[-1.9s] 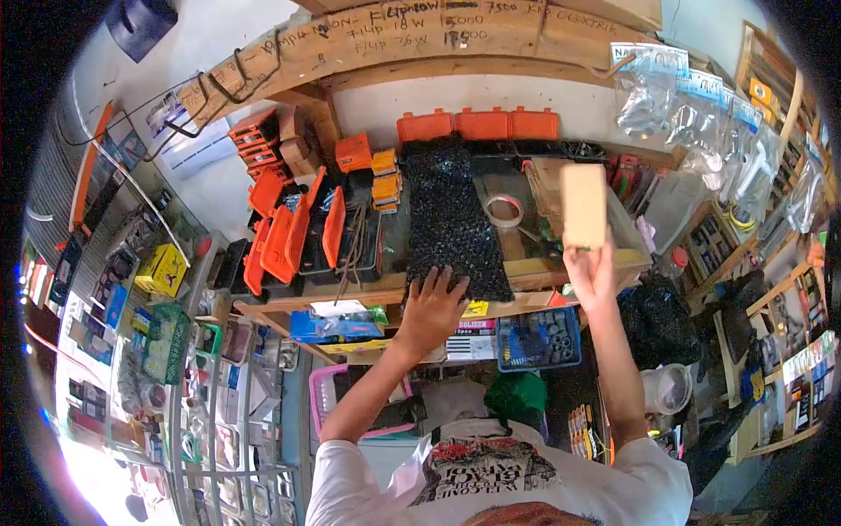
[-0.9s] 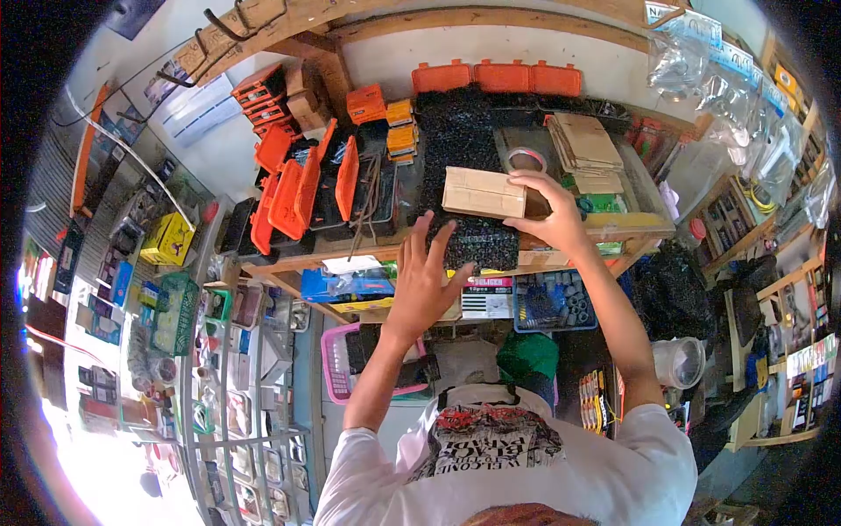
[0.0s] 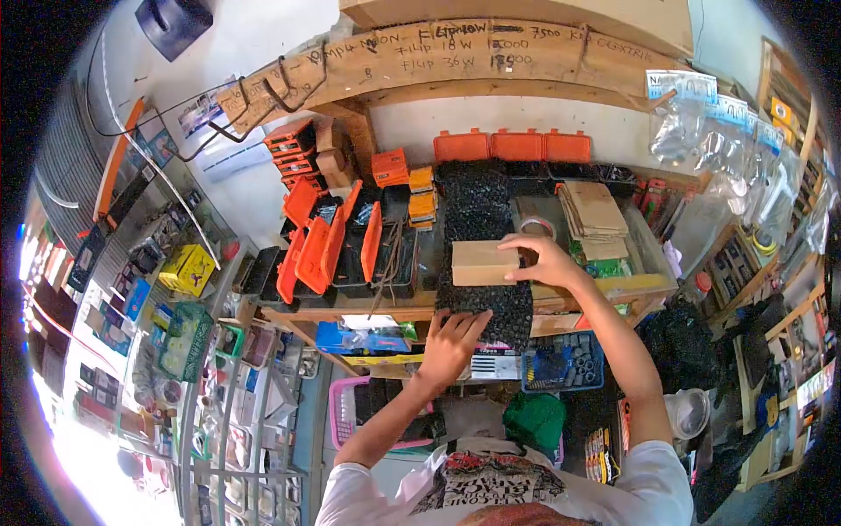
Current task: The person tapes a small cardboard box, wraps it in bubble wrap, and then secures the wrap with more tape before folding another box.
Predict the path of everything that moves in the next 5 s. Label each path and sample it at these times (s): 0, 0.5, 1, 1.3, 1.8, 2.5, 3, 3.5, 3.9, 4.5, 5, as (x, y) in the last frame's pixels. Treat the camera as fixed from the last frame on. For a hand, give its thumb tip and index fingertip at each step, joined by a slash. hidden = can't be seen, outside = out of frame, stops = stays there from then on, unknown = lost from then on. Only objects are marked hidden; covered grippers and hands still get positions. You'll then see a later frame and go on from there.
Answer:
black bubble wrap sheet: (481, 237) (479, 238) (480, 232) (482, 227) (483, 226) (479, 229) (479, 229) (486, 245) (495, 264) (490, 261) (486, 269)
left hand: (471, 336)/(486, 312) (493, 318)/(492, 294) (499, 261)/(492, 252) (502, 254)/(494, 238) (503, 256)/(487, 249) (499, 247)/(490, 251) (493, 243)/(485, 246) (486, 308)/(490, 261) (480, 306)/(490, 259) (485, 240)/(482, 241) (485, 241)/(485, 215)
right hand: (510, 280)/(501, 249) (519, 294)/(509, 261) (532, 305)/(512, 254) (520, 287)/(516, 253) (517, 253)/(527, 257) (501, 295)/(497, 263) (505, 293)/(498, 260) (507, 280)/(501, 263) (500, 265)/(498, 254) (504, 270)/(501, 258) (497, 267)/(495, 264)

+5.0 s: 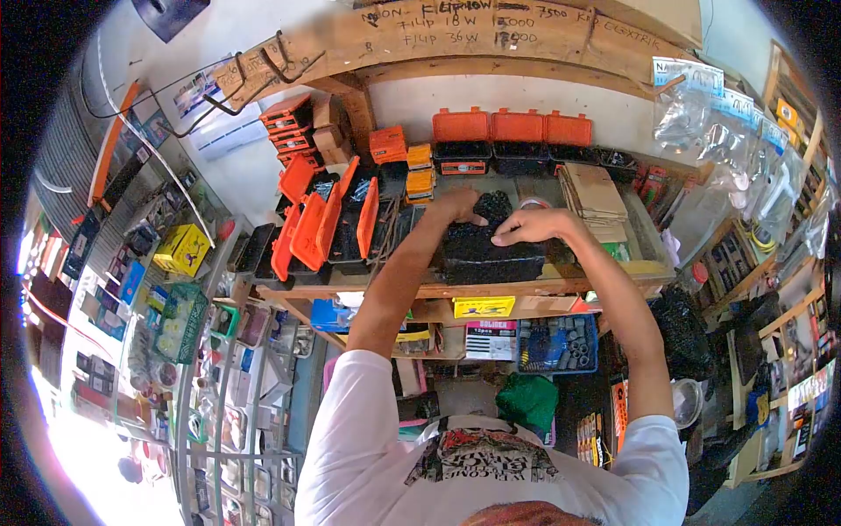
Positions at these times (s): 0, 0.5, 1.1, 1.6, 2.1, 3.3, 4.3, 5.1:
black bubble wrap sheet: (484, 247) (485, 244) (513, 259) (498, 261) (492, 265) (491, 254) (484, 239) (482, 238)
roll of clear tape: (535, 205) (535, 205) (535, 205) (535, 205) (535, 205) (535, 205) (540, 214) (512, 240)
left hand: (483, 220)/(483, 194) (493, 199)/(487, 177) (492, 281)/(507, 236) (473, 270)/(490, 238) (471, 278)/(487, 251) (486, 263)/(487, 234) (477, 272)/(481, 257) (477, 270)/(469, 219)
right hand: (495, 245)/(493, 243) (496, 246)/(513, 244) (530, 262)/(528, 214) (522, 269)/(503, 245) (525, 282)/(503, 259) (506, 263)/(510, 244) (554, 236)/(556, 226) (539, 282)/(529, 272)

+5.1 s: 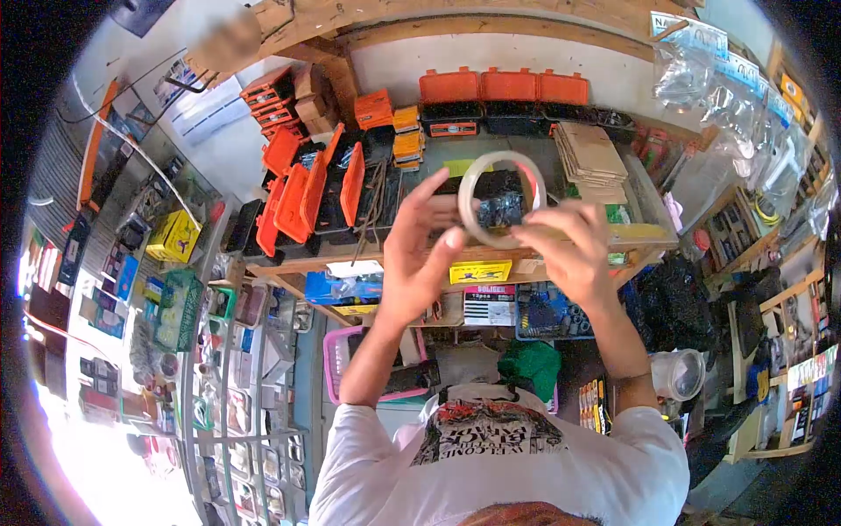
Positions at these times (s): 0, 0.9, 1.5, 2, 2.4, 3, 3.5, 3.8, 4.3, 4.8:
roll of clear tape: (502, 199) (428, 297) (396, 327) (394, 358) (391, 372) (391, 403) (413, 407) (409, 399) stops
left hand: (463, 231)/(453, 177) (401, 322)/(372, 311) (384, 353)/(347, 352) (400, 389)/(350, 370) (396, 397)/(342, 388) (408, 410)/(351, 406) (416, 408)/(365, 407) (415, 402)/(364, 400) (414, 397)/(365, 391) (412, 402)/(368, 387)
right hand: (534, 244)/(522, 233) (459, 321)/(468, 290) (433, 323)/(417, 299) (419, 339)/(398, 316) (420, 358)/(420, 337) (413, 398)/(419, 393) (436, 404)/(452, 405) (432, 393)/(440, 396) (440, 398)/(463, 393) (433, 408)/(435, 398)

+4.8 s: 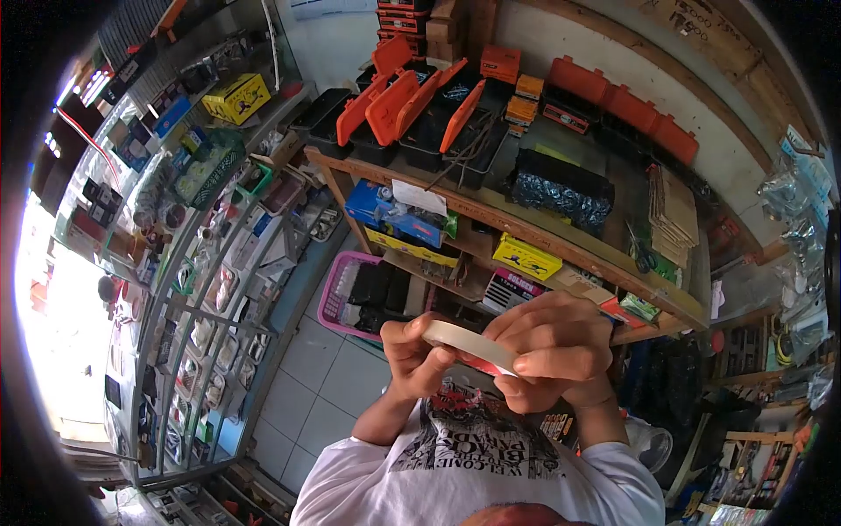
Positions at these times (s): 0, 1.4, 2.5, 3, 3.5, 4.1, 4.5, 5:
roll of clear tape: (470, 348) (485, 390) (482, 372) (468, 376) (449, 386) (450, 410) (456, 441) (465, 499)
black-handled scissors: (637, 251) (637, 251) (637, 251) (639, 246) (636, 244) (675, 263) (654, 303) (547, 442)
left hand: (445, 356)/(410, 321) (500, 370)/(491, 349) (488, 354)/(488, 346) (468, 353)/(469, 343) (457, 368)/(455, 355) (459, 386)/(450, 378) (466, 416)/(458, 410) (474, 477)/(467, 473)
right hand: (489, 373)/(515, 363) (505, 364)/(500, 358) (543, 309)/(550, 302) (648, 260)/(650, 257) (647, 261)/(651, 242) (681, 278)/(689, 251) (650, 317)/(653, 292) (552, 468)/(541, 442)

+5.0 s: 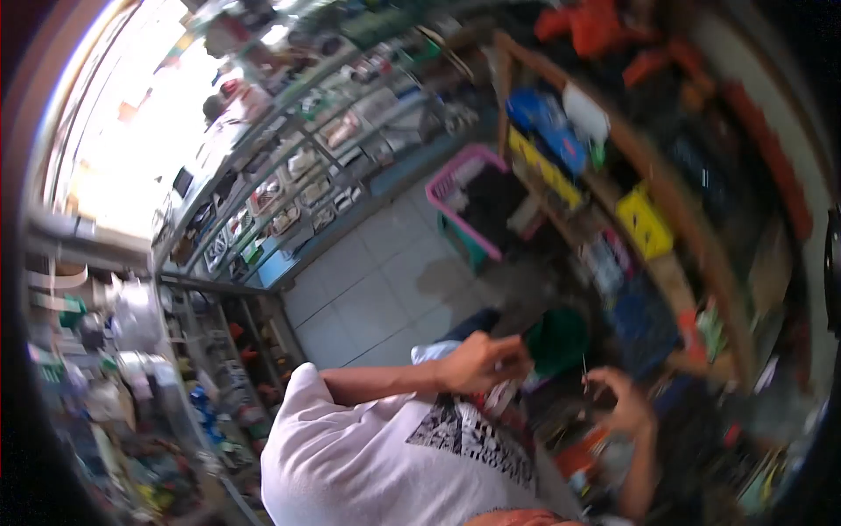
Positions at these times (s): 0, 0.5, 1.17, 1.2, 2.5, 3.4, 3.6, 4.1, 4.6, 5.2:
roll of clear tape: (501, 392) (498, 412) (494, 416) (495, 416) (492, 421) (638, 353) (681, 316) (705, 286) (746, 293) (741, 243)
black-handled scissors: (591, 388) (549, 431) (537, 430) (537, 430) (550, 434) (737, 292) (736, 265) stops
left hand: (525, 371)/(521, 364) (520, 378)/(522, 386) (510, 395)/(518, 390) (508, 395)/(518, 389) (491, 418)/(522, 382) (637, 387)/(686, 312) (687, 353)/(730, 262) (711, 311)/(752, 244) (751, 304)/(783, 291) (708, 194)/(738, 176)
right hand: (583, 416)/(589, 382) (561, 455)/(556, 428) (553, 454)/(544, 438) (553, 453)/(544, 437) (567, 452)/(556, 429) (732, 313)/(740, 310) (734, 282)/(742, 278) (759, 269)/(763, 254) (773, 350)/(775, 365) (743, 349)/(742, 349)

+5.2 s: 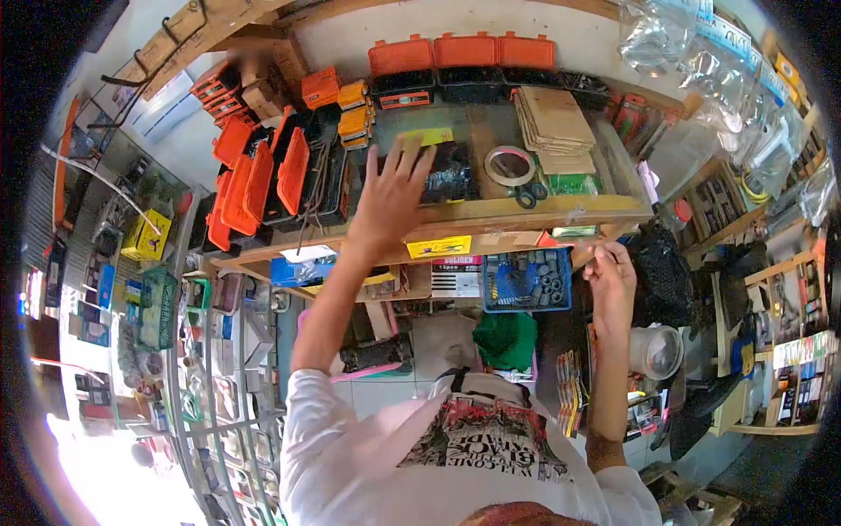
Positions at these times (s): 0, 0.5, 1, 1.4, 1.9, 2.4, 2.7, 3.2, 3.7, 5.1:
black bubble wrap sheet: (434, 174) (420, 161) (436, 183) (440, 179) (427, 177) (421, 173) (419, 171) (419, 171) (427, 181) (430, 248)
left hand: (432, 202)/(435, 154) (394, 170)/(413, 144) (419, 172)/(424, 157) (433, 196)/(429, 175) (425, 207)/(420, 181) (420, 205)/(404, 157) (421, 205)/(410, 161) (419, 208)/(416, 174) (417, 211)/(424, 193) (414, 272)/(405, 246)
right hand: (598, 251)/(598, 247) (520, 237)/(519, 231) (434, 229)/(469, 179) (431, 235)/(464, 185) (447, 229)/(463, 183) (446, 213)/(442, 183) (446, 217)/(447, 182) (435, 215)/(434, 183) (448, 237)/(443, 203) (488, 316)/(481, 307)

